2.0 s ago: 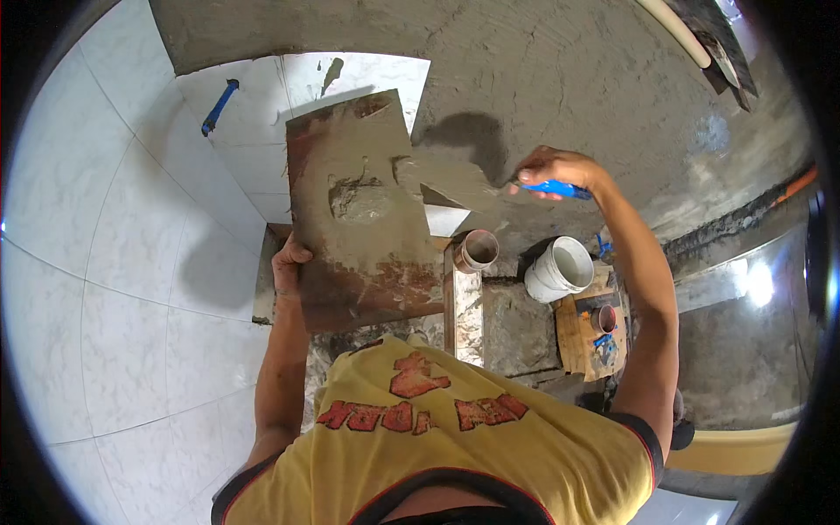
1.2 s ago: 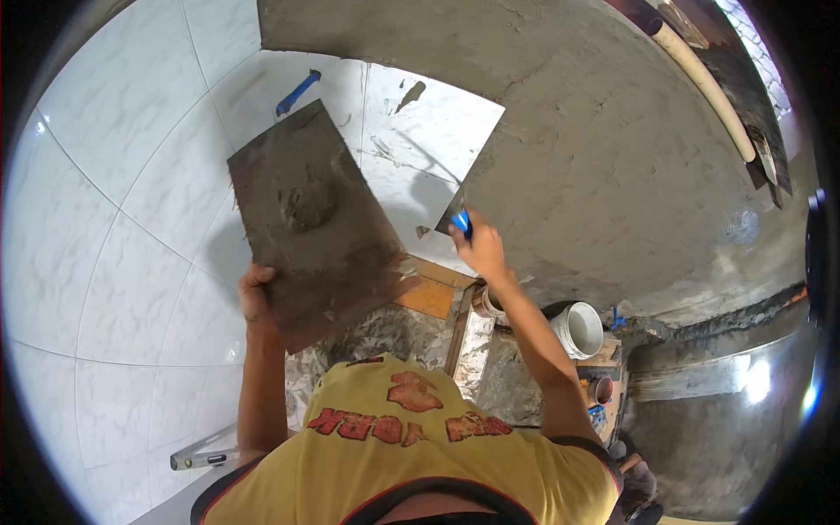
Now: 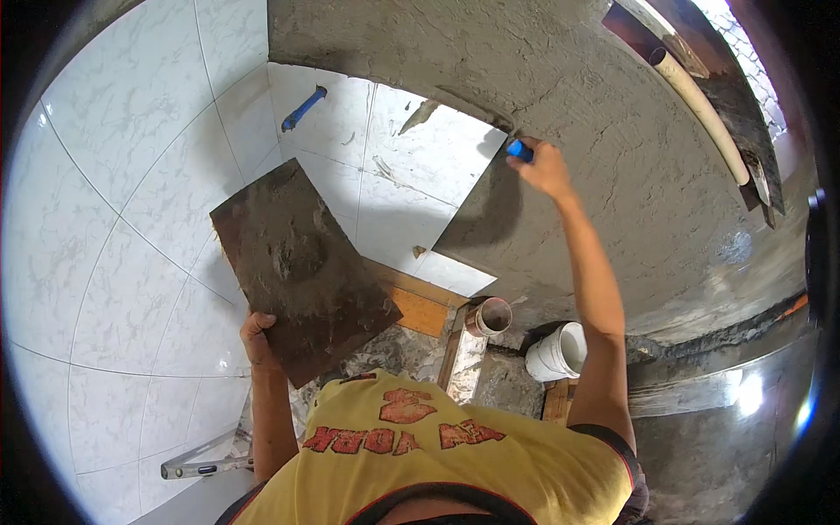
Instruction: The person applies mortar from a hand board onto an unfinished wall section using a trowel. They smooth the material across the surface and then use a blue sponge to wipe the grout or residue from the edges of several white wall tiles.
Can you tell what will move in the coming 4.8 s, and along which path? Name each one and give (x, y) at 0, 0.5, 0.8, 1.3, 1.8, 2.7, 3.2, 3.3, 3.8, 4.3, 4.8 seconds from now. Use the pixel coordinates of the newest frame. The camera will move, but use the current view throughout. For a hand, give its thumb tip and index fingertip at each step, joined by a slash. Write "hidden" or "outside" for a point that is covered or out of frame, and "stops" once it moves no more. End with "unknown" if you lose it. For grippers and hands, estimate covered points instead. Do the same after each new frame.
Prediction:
brown rectangular mortar board: (302, 272) (335, 253) (400, 212) (444, 236) (433, 238) (322, 269) (370, 223) (393, 205) (410, 234) (268, 276) (288, 269)
blue-handled trowel: (501, 129) (553, 102) (524, 227) (531, 269) (527, 151) (497, 122) (527, 196) (496, 238) (541, 151) (533, 145) (536, 140)
left hand: (269, 318)/(270, 279) (304, 298)/(309, 261) (363, 246)/(380, 208) (401, 260)/(404, 231) (398, 279)/(403, 239) (299, 311)/(301, 278) (344, 263)/(347, 221) (361, 242)/(368, 198) (372, 286)/(377, 245) (264, 330)/(254, 290) (279, 319)/(272, 279)
right hand: (515, 156)/(521, 138) (570, 137)/(578, 124) (541, 273)/(551, 247) (541, 306)/(550, 282) (531, 197)/(545, 173) (515, 142)/(525, 126) (525, 221)/(535, 199) (513, 279)/(523, 252) (543, 186)/(556, 168) (543, 163)/(553, 152) (545, 159)/(554, 147)

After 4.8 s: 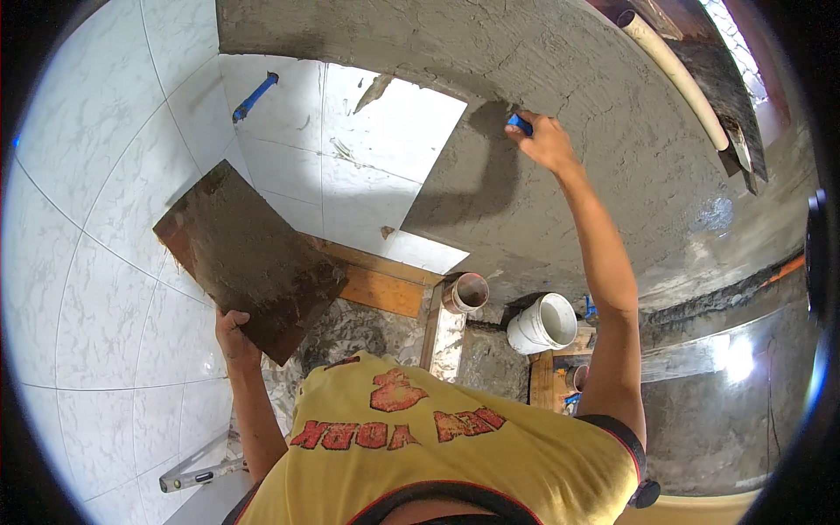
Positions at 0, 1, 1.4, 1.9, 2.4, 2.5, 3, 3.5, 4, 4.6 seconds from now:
brown rectangular mortar board: (249, 262) (274, 263) (281, 259) (260, 272) (267, 268) (281, 259) (318, 235) (292, 249) (272, 256) (276, 263)
blue-handled trowel: (500, 108) (502, 111) (471, 94) (454, 87) (466, 84) (462, 83) (425, 196) (380, 82) (332, 62) (375, 68)
left hand: (245, 315)/(235, 274) (265, 315)/(260, 272) (270, 311)/(269, 270) (253, 320)/(248, 281) (260, 318)/(257, 279) (271, 308)/(270, 269) (277, 277)/(292, 225) (264, 294)/(273, 254) (249, 296)/(257, 259) (251, 303)/(263, 264)
right hand: (511, 126)/(520, 114) (514, 135)/(521, 123) (487, 115)/(494, 101) (475, 106)/(482, 88) (486, 110)/(495, 88) (482, 111)/(497, 92) (452, 180)/(456, 201) (399, 96)/(412, 92) (347, 71)/(365, 73) (387, 77)/(407, 72)

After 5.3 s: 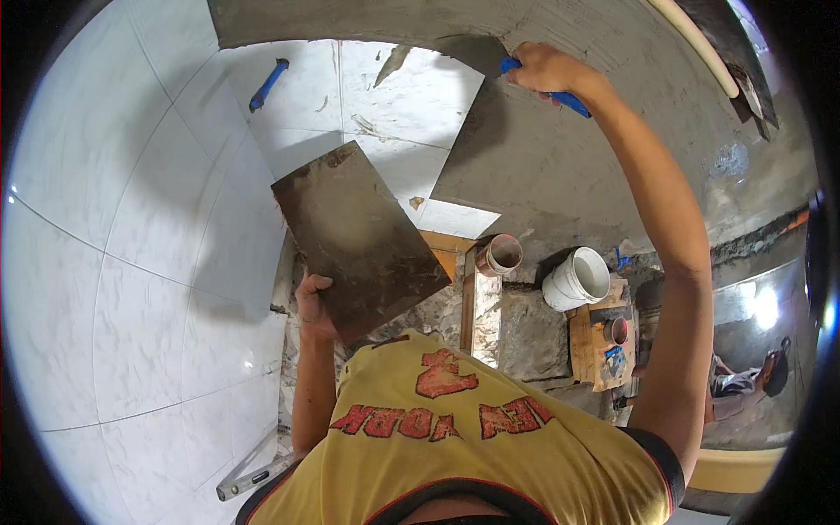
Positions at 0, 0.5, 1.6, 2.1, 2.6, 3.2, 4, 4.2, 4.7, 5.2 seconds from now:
brown rectangular mortar board: (358, 241) (379, 242) (341, 243) (322, 257) (338, 256) (355, 253) (365, 249) (357, 251) (335, 254) (331, 252)
blue-handled trowel: (493, 60) (518, 49) (378, 25) (382, 29) (452, 42) (526, 64) (538, 82) (551, 84) (470, 51) (504, 48)
left hand: (330, 282)/(340, 239) (351, 281)/(359, 238) (321, 290)/(324, 249) (305, 300)/(306, 261) (315, 299)/(323, 259) (327, 292)/(339, 255) (336, 288)/(346, 249) (331, 290)/(334, 251) (313, 296)/(318, 259) (309, 294)/(313, 258)
right hand: (513, 73)/(523, 69) (547, 65)/(540, 40) (390, 28)/(414, 24) (397, 26)/(431, 27) (480, 42)/(500, 52) (547, 65)/(565, 71) (564, 72)/(578, 86) (578, 70)/(594, 86) (495, 37)/(513, 51) (524, 29)/(546, 44)

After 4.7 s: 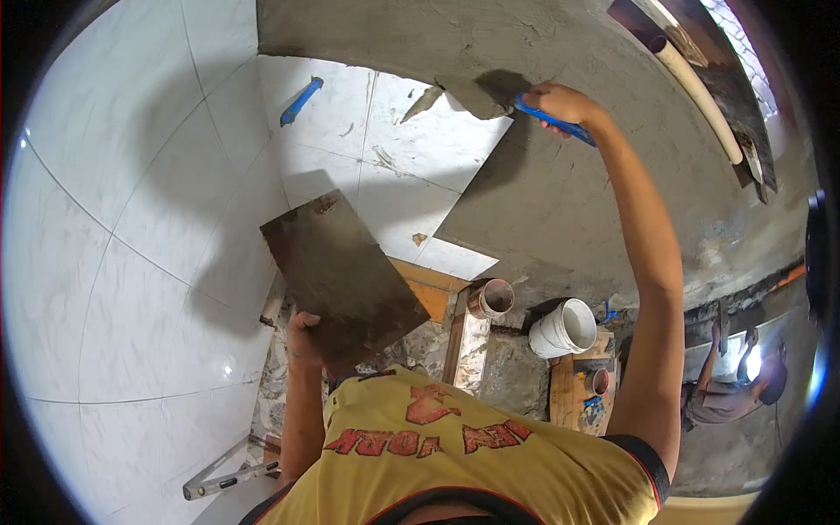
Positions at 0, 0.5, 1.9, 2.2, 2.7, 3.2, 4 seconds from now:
brown rectangular mortar board: (343, 281) (338, 278) (284, 293) (285, 292) (305, 290) (326, 285) (378, 271)
blue-handled trowel: (499, 104) (531, 106) (289, 44) (312, 40) (368, 68) (442, 89) (544, 133)
left hand: (316, 318)/(324, 283) (312, 315)/(319, 281) (275, 334)/(272, 301) (273, 334)/(273, 303) (283, 328)/(287, 292) (298, 320)/(308, 284) (338, 298)/(354, 268)
right hand: (524, 94)/(538, 110) (552, 90)/(570, 106) (302, 30)/(308, 25) (325, 40)/(330, 33) (387, 61)/(392, 55) (447, 82)/(452, 73) (558, 145)/(562, 133)

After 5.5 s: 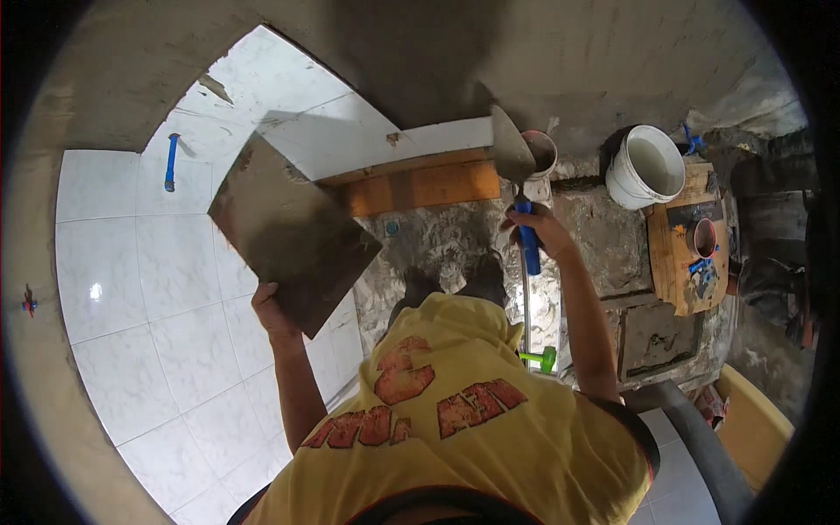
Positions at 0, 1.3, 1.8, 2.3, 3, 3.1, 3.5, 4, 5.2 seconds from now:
brown rectangular mortar board: (291, 234) (539, 264) (524, 261) (504, 256) (502, 250) (507, 250) (522, 245) (520, 245) (580, 256)
blue-handled trowel: (517, 173) (546, 312) (598, 240) (593, 253) (625, 257) (616, 262) (603, 260) (599, 272) (605, 282)
left hand: (276, 281)/(283, 247) (517, 251)/(520, 246) (502, 270)/(504, 260) (482, 269)/(484, 257) (483, 264)/(484, 253) (484, 265)/(488, 255) (500, 261)/(506, 252) (498, 260)/(501, 252) (555, 273)/(567, 263)
right hand: (516, 208)/(513, 209) (533, 340)/(546, 334) (595, 252)/(600, 251) (584, 262)/(585, 270) (613, 268)/(621, 270) (605, 272)/(613, 274) (594, 275)/(595, 281) (595, 286)/(599, 291) (589, 313)/(601, 308)

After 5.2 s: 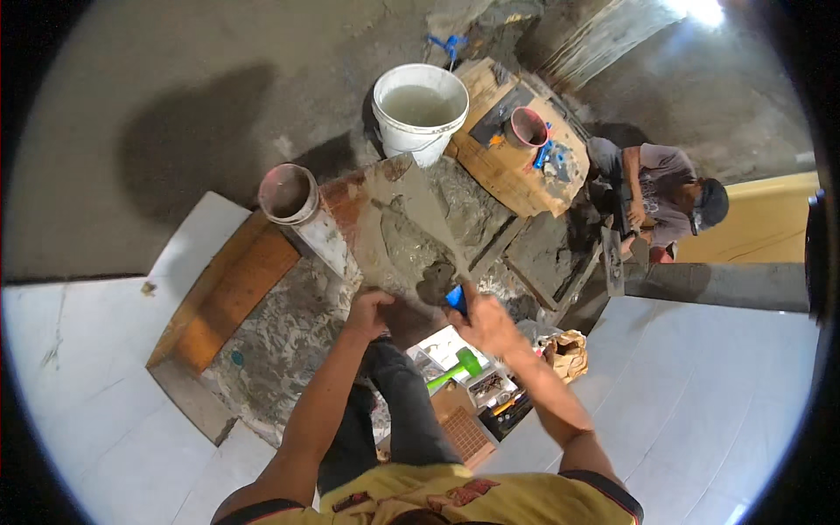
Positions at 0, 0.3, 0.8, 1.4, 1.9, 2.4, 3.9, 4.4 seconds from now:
brown rectangular mortar board: (400, 249) (367, 362) outside (343, 452) (432, 361) (427, 324) (128, 493) (118, 509)
blue-handled trowel: (448, 256) (452, 352) (357, 441) (590, 264) (557, 293) (552, 298) (338, 451) (168, 453)
left hand: (387, 291)/(394, 269) (305, 419)/(337, 375) outside/(226, 524) (214, 508)/(249, 439) (283, 449)/(365, 337) (259, 469)/(319, 326) outside/(131, 486) outside/(125, 510)
right hand: (457, 305)/(468, 286) (525, 393)/(515, 355) (485, 439)/(445, 439) (602, 318)/(605, 288) (591, 333)/(595, 332) (533, 360)/(547, 333) (455, 505)/(451, 452) (261, 505)/(250, 474)

